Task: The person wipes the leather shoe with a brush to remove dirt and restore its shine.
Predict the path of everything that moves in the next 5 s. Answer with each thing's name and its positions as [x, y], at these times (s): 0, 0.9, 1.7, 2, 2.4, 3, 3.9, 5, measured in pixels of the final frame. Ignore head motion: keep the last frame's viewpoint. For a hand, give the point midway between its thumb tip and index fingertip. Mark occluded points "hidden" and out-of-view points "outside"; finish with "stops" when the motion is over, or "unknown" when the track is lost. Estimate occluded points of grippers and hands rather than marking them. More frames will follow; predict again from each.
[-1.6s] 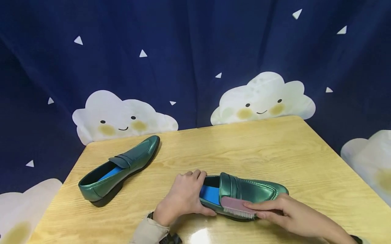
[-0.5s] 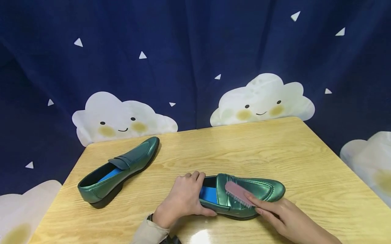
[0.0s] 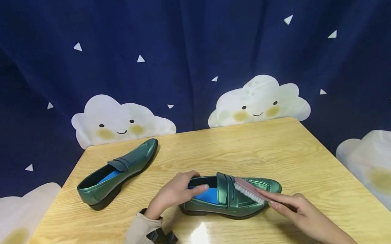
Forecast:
green leather loafer: [232, 194] [233, 182] [233, 194] [233, 194] [234, 195] [234, 196] [233, 199] [235, 204]
pink shoe brush: [254, 192] [234, 173] [207, 194] [207, 208] [212, 206] [219, 202] [231, 187] [235, 199]
left hand: [205, 183] [202, 181] [196, 194] [196, 196] [196, 196] [196, 197] [196, 199] [199, 199]
right hand: [265, 198] [245, 177] [213, 198] [215, 205] [219, 209] [227, 204] [239, 197] [245, 203]

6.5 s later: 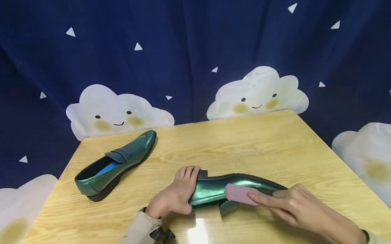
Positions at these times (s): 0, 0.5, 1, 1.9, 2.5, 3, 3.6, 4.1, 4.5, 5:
green leather loafer: [235, 191] [234, 190] [233, 187] [233, 177] [233, 172] [233, 173] [233, 181] [234, 187] [233, 193] [235, 192]
pink shoe brush: [248, 196] [255, 192] [262, 189] [273, 165] [274, 170] [275, 172] [267, 170] [244, 186] [229, 193] [223, 199]
left hand: [195, 183] [195, 182] [196, 179] [198, 168] [201, 165] [200, 167] [198, 176] [197, 181] [196, 184] [196, 185]
right hand: [263, 199] [269, 197] [277, 195] [285, 176] [286, 177] [288, 178] [277, 183] [255, 193] [239, 198] [230, 204]

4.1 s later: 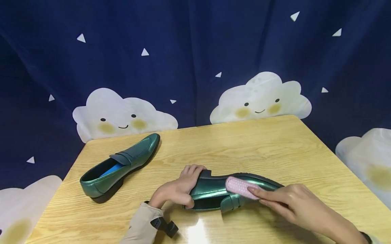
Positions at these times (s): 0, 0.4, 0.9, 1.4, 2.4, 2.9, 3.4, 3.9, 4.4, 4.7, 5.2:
green leather loafer: [237, 190] [237, 196] [239, 195] [240, 195] [239, 195] [237, 196] [240, 194] [240, 196] [239, 185] [237, 180] [182, 173]
pink shoe brush: [247, 189] [233, 196] [227, 202] [218, 205] [214, 190] [217, 184] [211, 203] [216, 211] [292, 157] [303, 156] [309, 162]
left hand: [200, 184] [199, 187] [200, 187] [201, 189] [201, 190] [201, 191] [202, 190] [201, 190] [200, 176] [195, 170] [148, 182]
right hand: [259, 196] [242, 201] [234, 207] [225, 208] [221, 197] [222, 197] [219, 212] [223, 217] [300, 165] [309, 166] [312, 175]

